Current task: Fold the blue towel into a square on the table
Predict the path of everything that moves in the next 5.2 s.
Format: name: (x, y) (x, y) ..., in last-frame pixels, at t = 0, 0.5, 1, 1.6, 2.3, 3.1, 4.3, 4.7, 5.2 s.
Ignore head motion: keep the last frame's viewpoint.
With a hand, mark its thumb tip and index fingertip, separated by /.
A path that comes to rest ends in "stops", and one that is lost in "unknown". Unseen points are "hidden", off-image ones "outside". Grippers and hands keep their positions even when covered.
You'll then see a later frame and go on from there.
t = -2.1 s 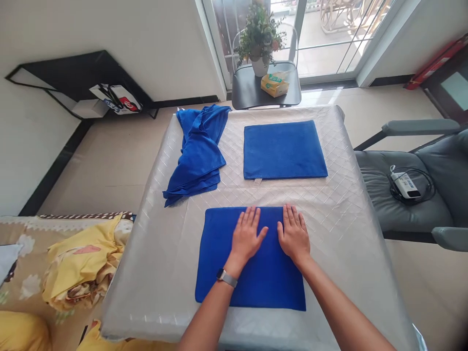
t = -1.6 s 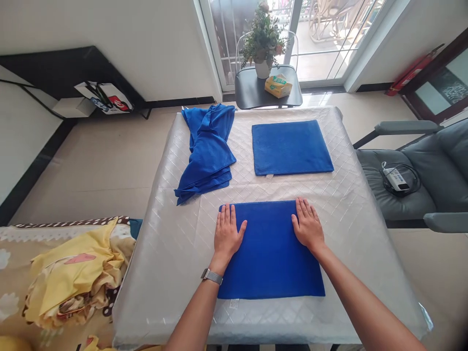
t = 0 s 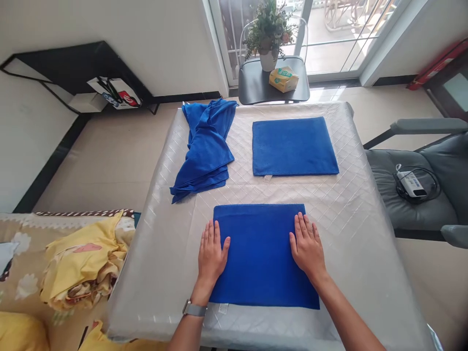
left hand: (228, 238)/(216, 221) (274, 258)/(268, 236) (258, 266)/(248, 245) (229, 278)/(215, 261) (242, 283)/(235, 263) (292, 281)/(287, 256) (235, 294)/(227, 272) (287, 268)/(279, 243) (238, 264)/(224, 247)
right hand: (291, 235)/(297, 217) (293, 262)/(298, 244) (292, 262)/(299, 243) (294, 281)/(299, 258) (294, 288)/(298, 266) (292, 274)/(296, 254) (289, 259)/(296, 240) stops

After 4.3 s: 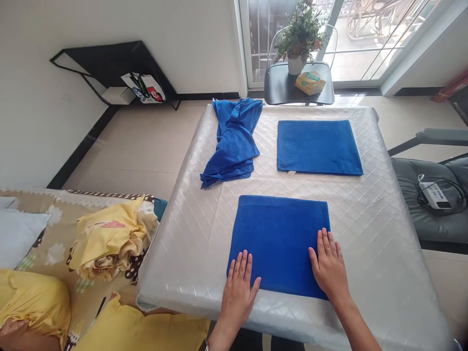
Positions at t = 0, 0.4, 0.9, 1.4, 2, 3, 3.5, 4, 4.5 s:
left hand: (257, 278)/(251, 256) (309, 259)/(303, 234) (260, 251)/(249, 233) (253, 249)/(241, 231) (294, 236)/(284, 215) (317, 218)/(311, 200) (257, 207)/(247, 192) (257, 208)/(247, 193) (336, 283)/(331, 288)
right hand: (312, 252)/(320, 233) (312, 250)/(320, 232) (312, 249)/(321, 231) (315, 238)/(323, 219) (311, 230)/(319, 212) (313, 218)/(320, 201) (312, 217)/(318, 200) (313, 217)/(319, 200) (333, 205)/(331, 200)

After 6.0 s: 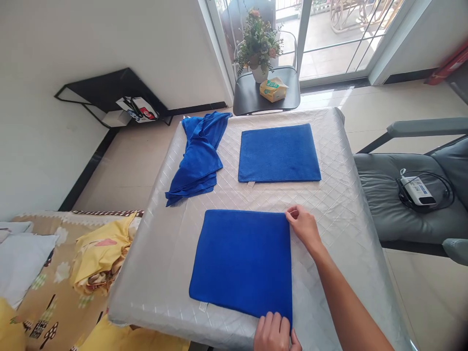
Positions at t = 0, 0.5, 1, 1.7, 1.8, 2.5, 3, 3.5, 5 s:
blue towel: (244, 262) (245, 267) (246, 273) (227, 261) (224, 261) (242, 252) (243, 247) stops

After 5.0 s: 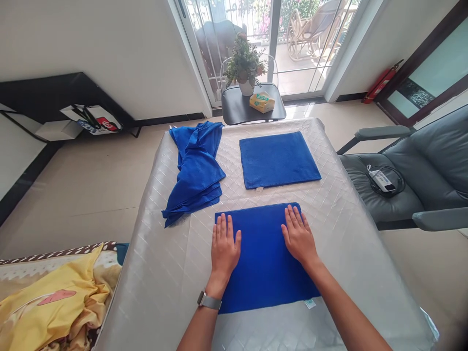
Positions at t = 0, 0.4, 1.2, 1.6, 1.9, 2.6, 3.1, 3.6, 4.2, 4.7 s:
left hand: (239, 232)/(229, 215) (240, 261)/(234, 242) unknown
right hand: (281, 227)/(283, 209) (257, 252)/(258, 231) (284, 244)/(288, 225) (282, 236)/(288, 217) (283, 233)/(289, 215) (284, 218)/(288, 201) (242, 230)/(244, 212) (286, 219)/(289, 202) (235, 231)/(237, 213) (289, 219)/(292, 203)

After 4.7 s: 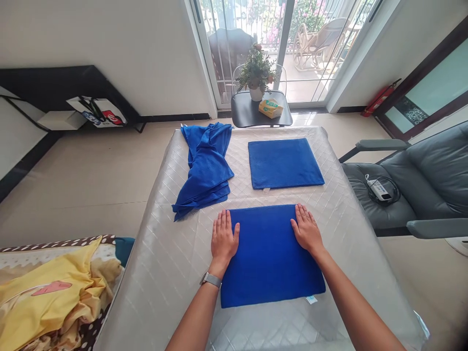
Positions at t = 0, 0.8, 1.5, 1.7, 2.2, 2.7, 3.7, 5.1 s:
left hand: (238, 225)/(228, 210) (247, 256)/(241, 237) (240, 264)/(234, 245) (240, 264)/(234, 245) (240, 264)/(232, 247) (253, 286)/(252, 266) (252, 286)/(248, 264) (248, 259)/(237, 239)
right hand: (293, 220)/(297, 205) (248, 253)/(249, 233) (299, 263)/(306, 244) (270, 273)/(273, 251) (304, 281)/(310, 262) (295, 285)/(299, 264) (298, 278)/(304, 257) (266, 255)/(267, 235)

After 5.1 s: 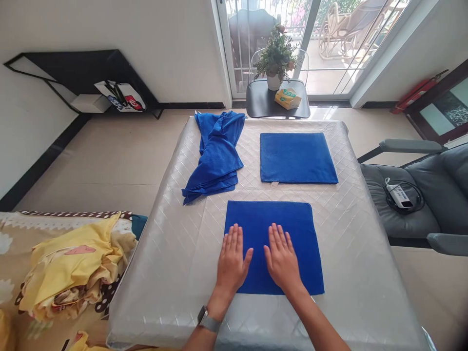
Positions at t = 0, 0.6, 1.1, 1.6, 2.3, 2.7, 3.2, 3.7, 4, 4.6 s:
left hand: (250, 249)/(241, 229) (241, 245)/(231, 226) (240, 245)/(232, 227) (239, 241)/(229, 222) (250, 220)/(244, 203) (240, 214)/(240, 200) (243, 216)/(239, 200) stops
right hand: (268, 248)/(271, 228) (303, 247)/(310, 230) (245, 240)/(248, 221) (300, 234)/(308, 217) (279, 219)/(284, 204) (285, 215)/(291, 199) (265, 219)/(267, 203) (297, 214)/(300, 199) (298, 213)/(301, 198) (252, 221)/(254, 205)

